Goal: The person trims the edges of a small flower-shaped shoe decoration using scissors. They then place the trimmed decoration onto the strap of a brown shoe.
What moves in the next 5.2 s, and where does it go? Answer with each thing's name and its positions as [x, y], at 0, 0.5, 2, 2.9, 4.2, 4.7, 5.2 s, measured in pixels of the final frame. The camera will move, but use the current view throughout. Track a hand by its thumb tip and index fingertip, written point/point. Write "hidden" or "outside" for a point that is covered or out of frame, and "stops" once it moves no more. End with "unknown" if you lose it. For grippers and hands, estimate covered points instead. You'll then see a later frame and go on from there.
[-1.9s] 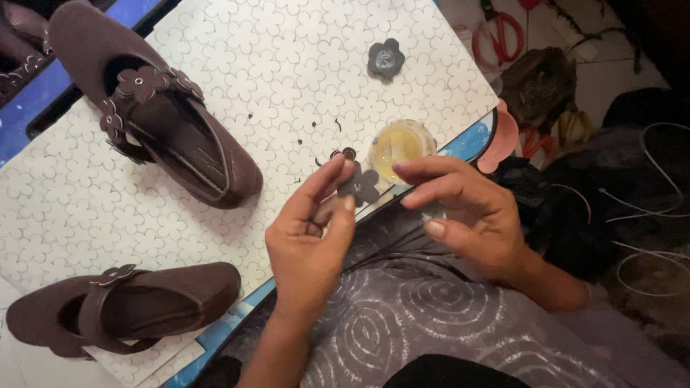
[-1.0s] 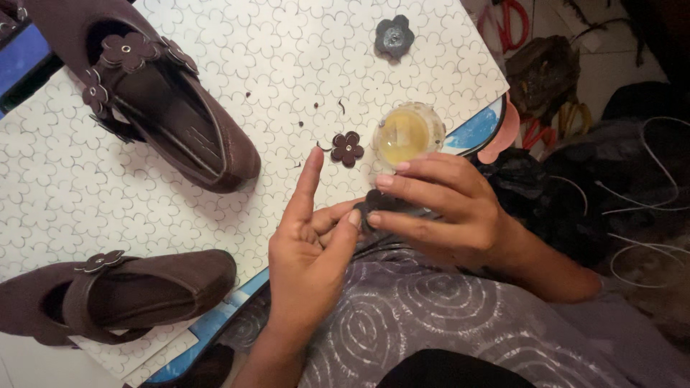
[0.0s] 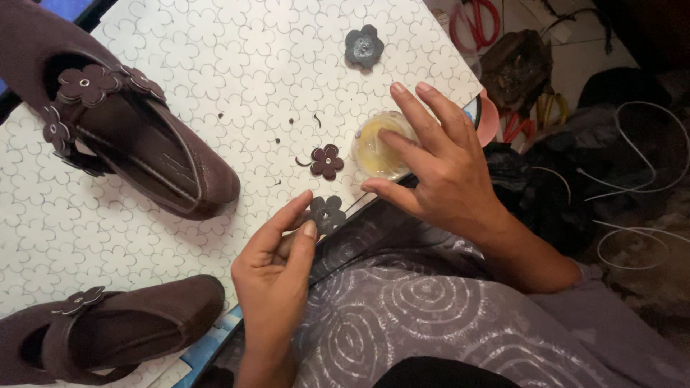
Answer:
brown flower decoration with grey back: [326, 214] [336, 209] [337, 226] hidden [203, 333] [201, 340] [210, 344]
brown strap shoe: [108, 330] [108, 330] [108, 330] [108, 330] [142, 364] [130, 376] [125, 381]
left hand: [311, 228]/[304, 195] [320, 220]/[310, 190] [317, 233]/[301, 193] [173, 344]/[101, 349] [233, 329]/[212, 328] [228, 332]/[213, 335] [233, 334]/[217, 344]
right hand: [365, 188]/[387, 136] [379, 217]/[407, 172] [373, 243]/[344, 238] [329, 241]/[298, 198] [233, 313]/[179, 246] [236, 314]/[175, 267] [250, 318]/[179, 273]

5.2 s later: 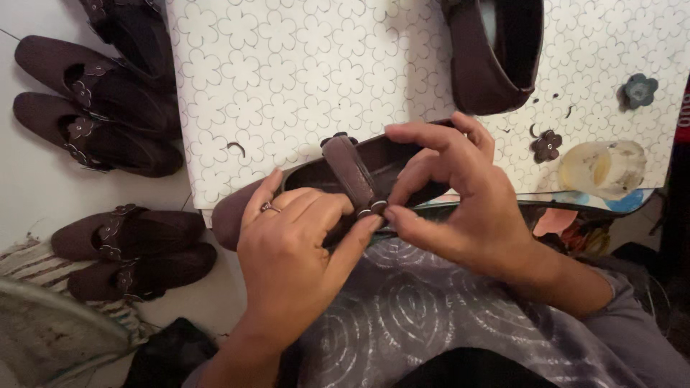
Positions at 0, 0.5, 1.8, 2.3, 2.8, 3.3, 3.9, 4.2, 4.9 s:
brown flower decoration with grey back: [373, 211] hidden hidden [309, 155] [349, 157] stops
brown flower decoration with metal stud: [547, 145] [547, 145] [547, 145] [547, 145] [547, 145] [547, 145] [471, 134] [434, 123] [517, 119]
brown strap shoe: [340, 181] [352, 209] [199, 98] [234, 102] [256, 99] stops
red-handled scissors: [645, 136] [645, 136] [645, 136] [645, 136] [645, 136] [645, 136] [604, 128] [596, 124] outside
left hand: [373, 220]/[347, 218] [369, 242]/[346, 237] [234, 178]/[222, 175] [249, 159]/[232, 121] [289, 167]/[276, 142] [461, 159]/[484, 135] [415, 140]/[415, 127] [380, 130]/[378, 98] [452, 124]/[455, 108]
right hand: [393, 217]/[394, 133] [419, 250]/[421, 201] [486, 268]/[508, 250] [525, 205]/[567, 173] [519, 206]/[564, 172] [673, 164]/outside [593, 136]/[626, 119] [584, 136]/[623, 120] [671, 181]/outside

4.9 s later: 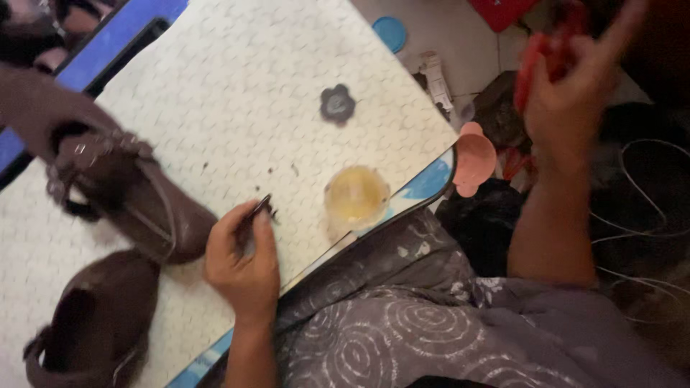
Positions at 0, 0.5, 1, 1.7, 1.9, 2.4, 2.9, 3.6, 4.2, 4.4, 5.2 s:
brown flower decoration with metal stud: [262, 207] [293, 288] [310, 311] [325, 310] [326, 310] [327, 308] [327, 306] [324, 308] [318, 312] [316, 313] [311, 317]
red-handled scissors: [550, 54] [430, 304] [376, 312] [385, 314] [386, 314] [385, 314] [386, 312] [394, 309] [400, 311] [403, 310] [407, 309]
left hand: [261, 215]/[249, 204] [307, 283]/[290, 260] [325, 303]/[308, 274] [337, 303]/[324, 273] [339, 304]/[325, 274] [340, 302]/[327, 275] [339, 301]/[326, 271] [337, 302]/[321, 289] [337, 301]/[317, 302] [334, 304]/[314, 305] [330, 305]/[308, 310]
right hand: [537, 65]/[628, 19] [460, 371]/[441, 213] [384, 381]/[376, 236] [395, 386]/[383, 238] outside/[384, 235] outside/[383, 236] [396, 387]/[384, 234] [405, 378]/[381, 240] [413, 381]/[376, 246] [414, 377]/[377, 249] [422, 373]/[379, 250]

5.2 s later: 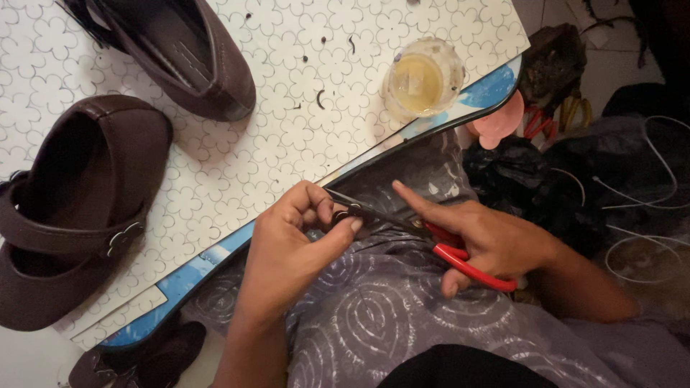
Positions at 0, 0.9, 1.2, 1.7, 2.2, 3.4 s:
brown flower decoration with metal stud: [346, 217] [318, 173] [328, 172] [329, 170] [356, 183] [359, 194]
red-handled scissors: [431, 237] [429, 209] [414, 204] [432, 205] [413, 219] [422, 226]
left hand: [353, 222]/[329, 224] [315, 183]/[278, 144] [325, 181]/[309, 158] [329, 179]/[317, 159] [354, 194]/[338, 177] [358, 202]/[346, 184]
right hand: [444, 297]/[402, 182] [452, 267]/[417, 148] [430, 265]/[405, 144] [459, 267]/[413, 138] [429, 284]/[411, 150] [435, 285]/[403, 156]

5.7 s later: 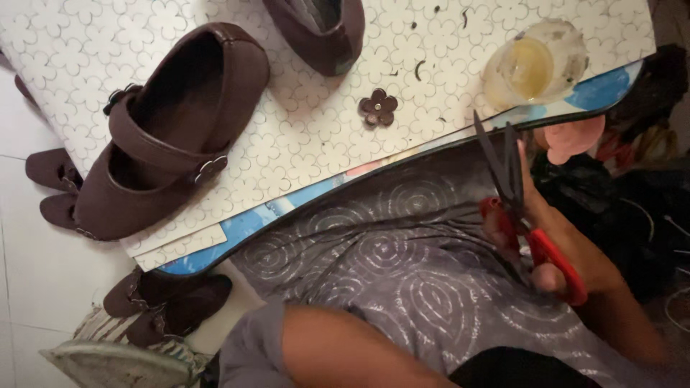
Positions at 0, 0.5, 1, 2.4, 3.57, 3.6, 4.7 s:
brown flower decoration with metal stud: [377, 107] [377, 107] [377, 107] [388, 177] [400, 134] [402, 136] [448, 172]
red-handled scissors: [519, 221] [519, 226] [518, 224] [468, 226] [479, 209] stops
right hand: [557, 300]/[519, 156] [557, 305]/[523, 158] [544, 286]/[517, 146] [475, 288]/[470, 161] [489, 275]/[482, 135] [489, 274]/[481, 133] [494, 286]/[489, 136]

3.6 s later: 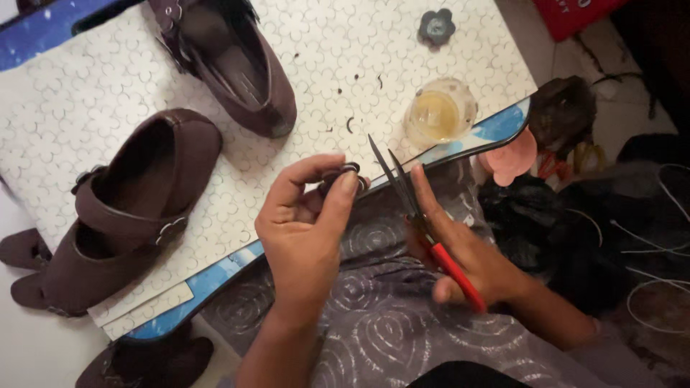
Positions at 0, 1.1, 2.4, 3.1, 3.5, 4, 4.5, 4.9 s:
brown flower decoration with metal stud: [345, 180] [395, 207] [398, 206] [393, 209] [391, 209] [384, 211] [369, 200] [359, 186]
red-handled scissors: [426, 234] [431, 235] [434, 234] [435, 238] [437, 241] [437, 246] [439, 238] [435, 233]
left hand: [348, 184]/[335, 159] [397, 206]/[391, 191] [400, 208]/[395, 192] [397, 211]/[393, 193] [396, 213]/[391, 193] [391, 212]/[374, 195] [368, 200]/[354, 166] [346, 191]/[329, 154]
right hand: [436, 295]/[422, 168] [445, 306]/[429, 170] [450, 300]/[424, 176] [454, 298]/[420, 183] [455, 301]/[419, 187] [447, 308]/[420, 193] [446, 298]/[425, 186] [440, 290]/[423, 183]

